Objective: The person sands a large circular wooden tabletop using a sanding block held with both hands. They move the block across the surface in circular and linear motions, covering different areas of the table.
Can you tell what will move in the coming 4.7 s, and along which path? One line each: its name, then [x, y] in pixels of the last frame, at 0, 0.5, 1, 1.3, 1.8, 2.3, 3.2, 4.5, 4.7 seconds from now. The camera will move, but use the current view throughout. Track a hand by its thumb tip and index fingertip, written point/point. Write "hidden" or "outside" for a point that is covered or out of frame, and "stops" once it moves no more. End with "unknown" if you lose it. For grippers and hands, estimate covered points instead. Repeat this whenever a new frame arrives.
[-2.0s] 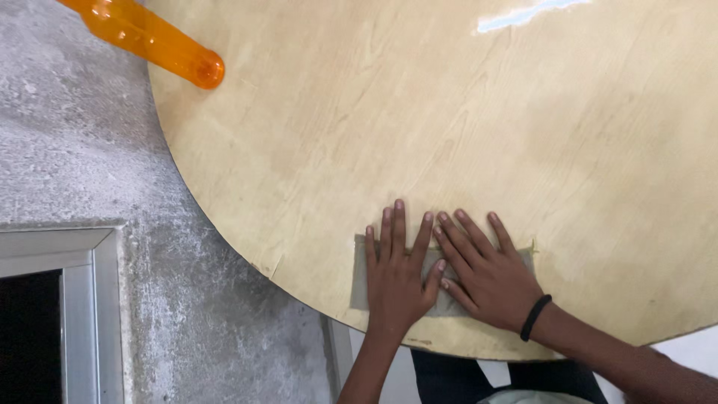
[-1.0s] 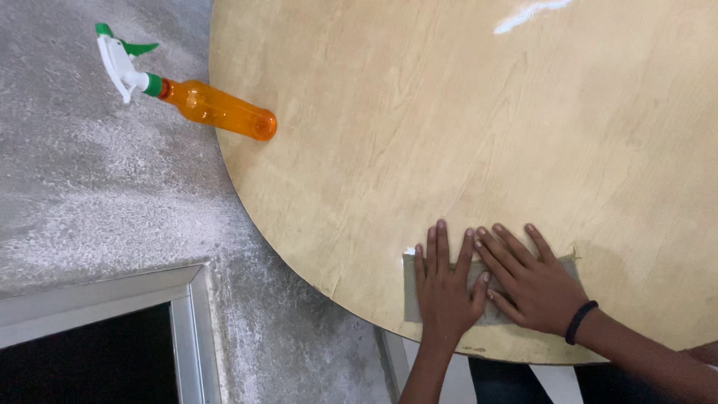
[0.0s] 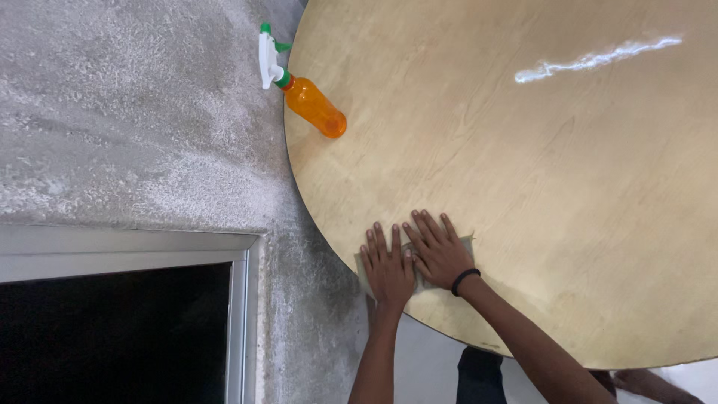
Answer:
folded gray sanding sheet: [415, 267] [402, 268] [470, 316] [512, 256] [416, 269] [463, 317] [462, 328] [477, 268] [491, 252]
left hand: [407, 250]/[394, 226] [393, 256]/[380, 232] [471, 296]/[467, 264] [520, 239]/[519, 202] [413, 254]/[399, 224] [462, 299]/[457, 268] [463, 306]/[460, 276] [476, 252]/[463, 222] [498, 236]/[485, 200]
right hand: [412, 258]/[405, 225] [398, 260]/[393, 227] [474, 308]/[483, 272] [526, 235]/[549, 204] [416, 253]/[409, 223] [465, 295]/[474, 262] [465, 304]/[474, 271] [482, 251]/[491, 219] [501, 239]/[512, 206]

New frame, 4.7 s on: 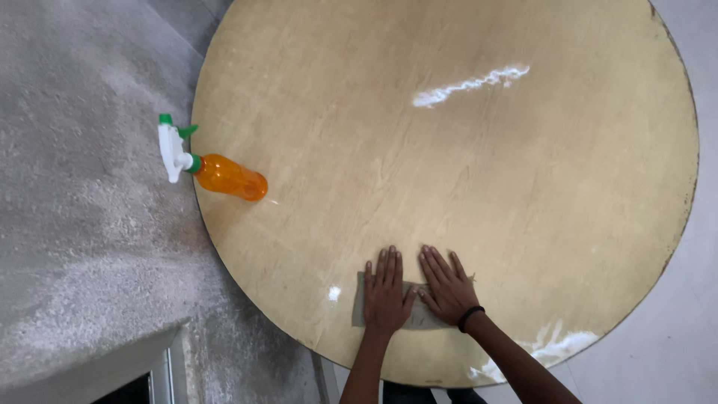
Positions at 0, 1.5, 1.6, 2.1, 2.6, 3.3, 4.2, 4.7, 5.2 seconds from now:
folded gray sanding sheet: [413, 303] [431, 234] [415, 208] [342, 254] [395, 296] [369, 197] [419, 290] [383, 220] [376, 291]
left hand: [416, 285]/[396, 251] [430, 216]/[400, 185] [412, 192]/[384, 160] [332, 244]/[301, 234] [387, 283]/[365, 261] [373, 189]/[345, 166] [406, 272]/[376, 252] [369, 204]/[336, 190] [355, 276]/[326, 267]
right hand: [420, 286]/[424, 251] [445, 203]/[442, 176] [427, 177]/[425, 150] [322, 231]/[307, 207] [392, 266]/[383, 238] [357, 178]/[343, 149] [417, 261]/[421, 223] [369, 198]/[364, 162] [354, 270]/[334, 250]

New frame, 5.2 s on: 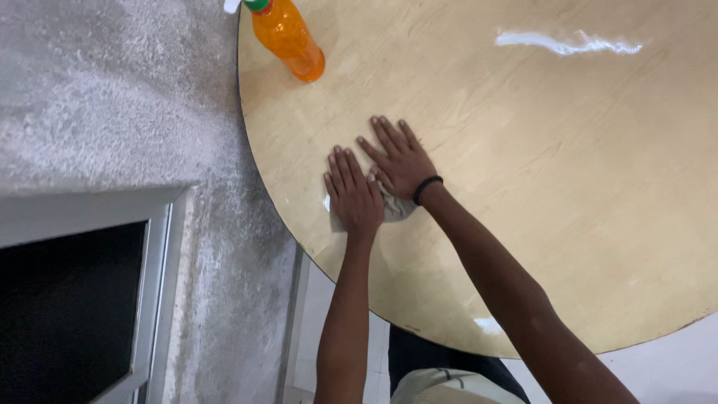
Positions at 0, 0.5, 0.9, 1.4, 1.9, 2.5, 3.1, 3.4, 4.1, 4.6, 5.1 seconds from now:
folded gray sanding sheet: [385, 198] [429, 218] [442, 133] [434, 134] [437, 225] [442, 118] [432, 154] [430, 194] [428, 99] [411, 147] [351, 198]
left hand: [371, 173]/[346, 149] [418, 193]/[399, 162] [437, 102]/[421, 65] [426, 103]/[409, 71] [428, 202]/[410, 173] [437, 87]/[424, 50] [425, 132]/[413, 99] [425, 172]/[409, 142] [425, 72]/[415, 36] [406, 121]/[395, 88] [336, 182]/[311, 166]
right hand: [373, 167]/[362, 136] [433, 187]/[456, 146] [443, 107]/[462, 64] [428, 103]/[430, 65] [428, 187]/[438, 144] [439, 74]/[469, 25] [421, 127]/[412, 91] [416, 164]/[427, 121] [420, 62]/[420, 26] [405, 121]/[407, 85] [331, 180]/[313, 154]

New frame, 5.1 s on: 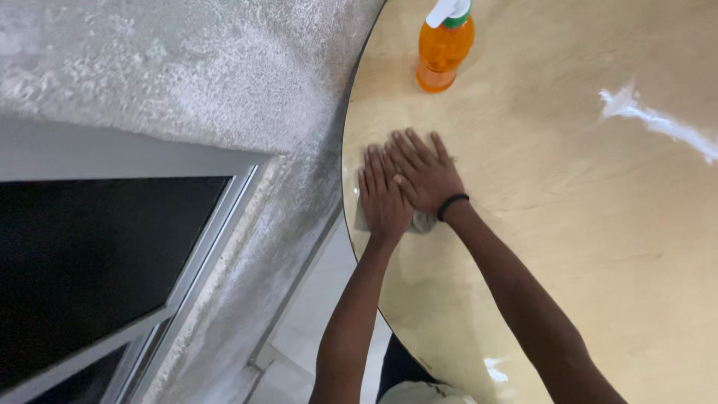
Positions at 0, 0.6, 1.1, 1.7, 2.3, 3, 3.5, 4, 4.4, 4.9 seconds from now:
folded gray sanding sheet: [407, 203] [401, 241] [540, 296] [458, 219] [591, 316] [465, 246] [542, 309] [629, 259] [476, 268] [517, 353]
left hand: [400, 181]/[383, 154] [397, 197]/[377, 168] [553, 268]/[553, 230] [453, 183]/[431, 155] [603, 302]/[604, 258] [465, 232]/[447, 199] [552, 294]/[551, 257] [662, 244]/[662, 199] [481, 249]/[455, 218] [537, 346]/[535, 306]
right hand: [398, 178]/[391, 145] [385, 246]/[401, 197] [573, 289]/[613, 274] [460, 198]/[480, 166] [617, 299]/[646, 274] [465, 218]/[475, 185] [558, 288]/[582, 264] [662, 230]/[699, 207] [470, 242]/[472, 210] [525, 331]/[549, 301]

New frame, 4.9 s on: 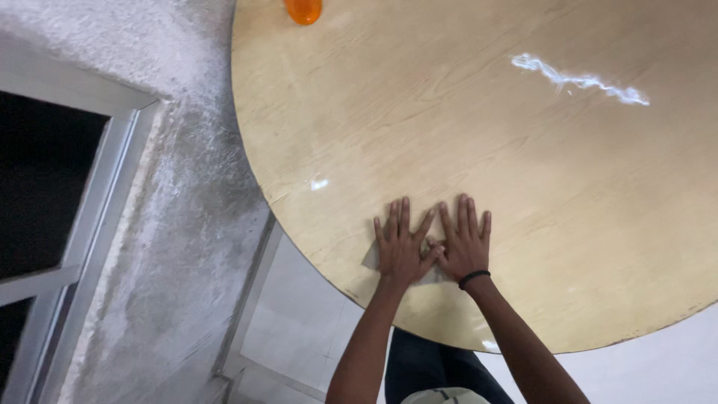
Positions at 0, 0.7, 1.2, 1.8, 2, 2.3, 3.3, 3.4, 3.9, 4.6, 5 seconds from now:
folded gray sanding sheet: [427, 258] [415, 139] [403, 258] [489, 210] [481, 156] [420, 164] [519, 214] [511, 191] [401, 234] [491, 270] [481, 189]
left hand: [444, 247]/[432, 208] [417, 114]/[414, 78] [405, 247]/[395, 214] [495, 196]/[504, 160] [482, 144]/[492, 106] [420, 147]/[414, 113] [538, 196]/[527, 156] [543, 173]/[527, 132] [408, 202]/[382, 174] [507, 251]/[491, 212] [505, 165]/[496, 126]
right hand: [431, 236]/[445, 201] [419, 112]/[426, 76] [407, 241]/[401, 209] [501, 183]/[514, 151] [490, 128]/[508, 93] [418, 133]/[428, 99] [528, 188]/[549, 157] [517, 166]/[536, 132] [403, 216]/[402, 184] [504, 242]/[517, 213] [489, 159]/[505, 128]

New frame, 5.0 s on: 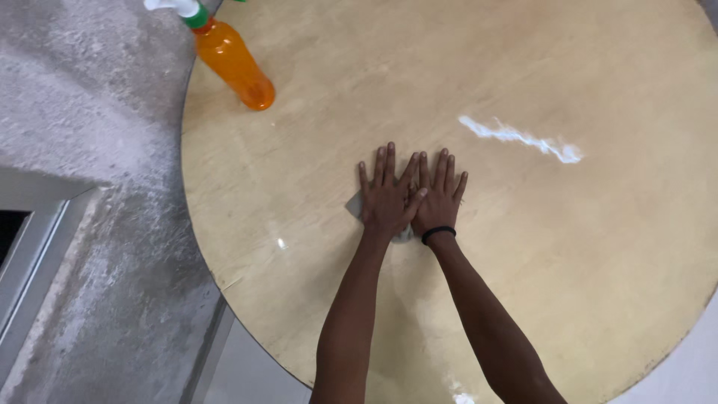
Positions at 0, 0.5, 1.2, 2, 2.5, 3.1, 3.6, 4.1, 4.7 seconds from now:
folded gray sanding sheet: [406, 213] [338, 315] [459, 268] [367, 286] [376, 296] [373, 335] [481, 310] [423, 253] outside
left hand: [426, 189]/[415, 152] [345, 295]/[319, 268] [479, 238]/[465, 195] [354, 265]/[323, 244] [370, 282]/[344, 257] [368, 317]/[352, 290] [482, 305]/[485, 271] [420, 228]/[403, 202] outside/[378, 380]
right hand: [413, 183]/[427, 154] [334, 287]/[328, 255] [475, 248]/[495, 220] [371, 294]/[364, 255] [372, 301]/[357, 272] [374, 340]/[367, 306] [483, 325]/[489, 293] [423, 248]/[422, 216] outside/[392, 398]

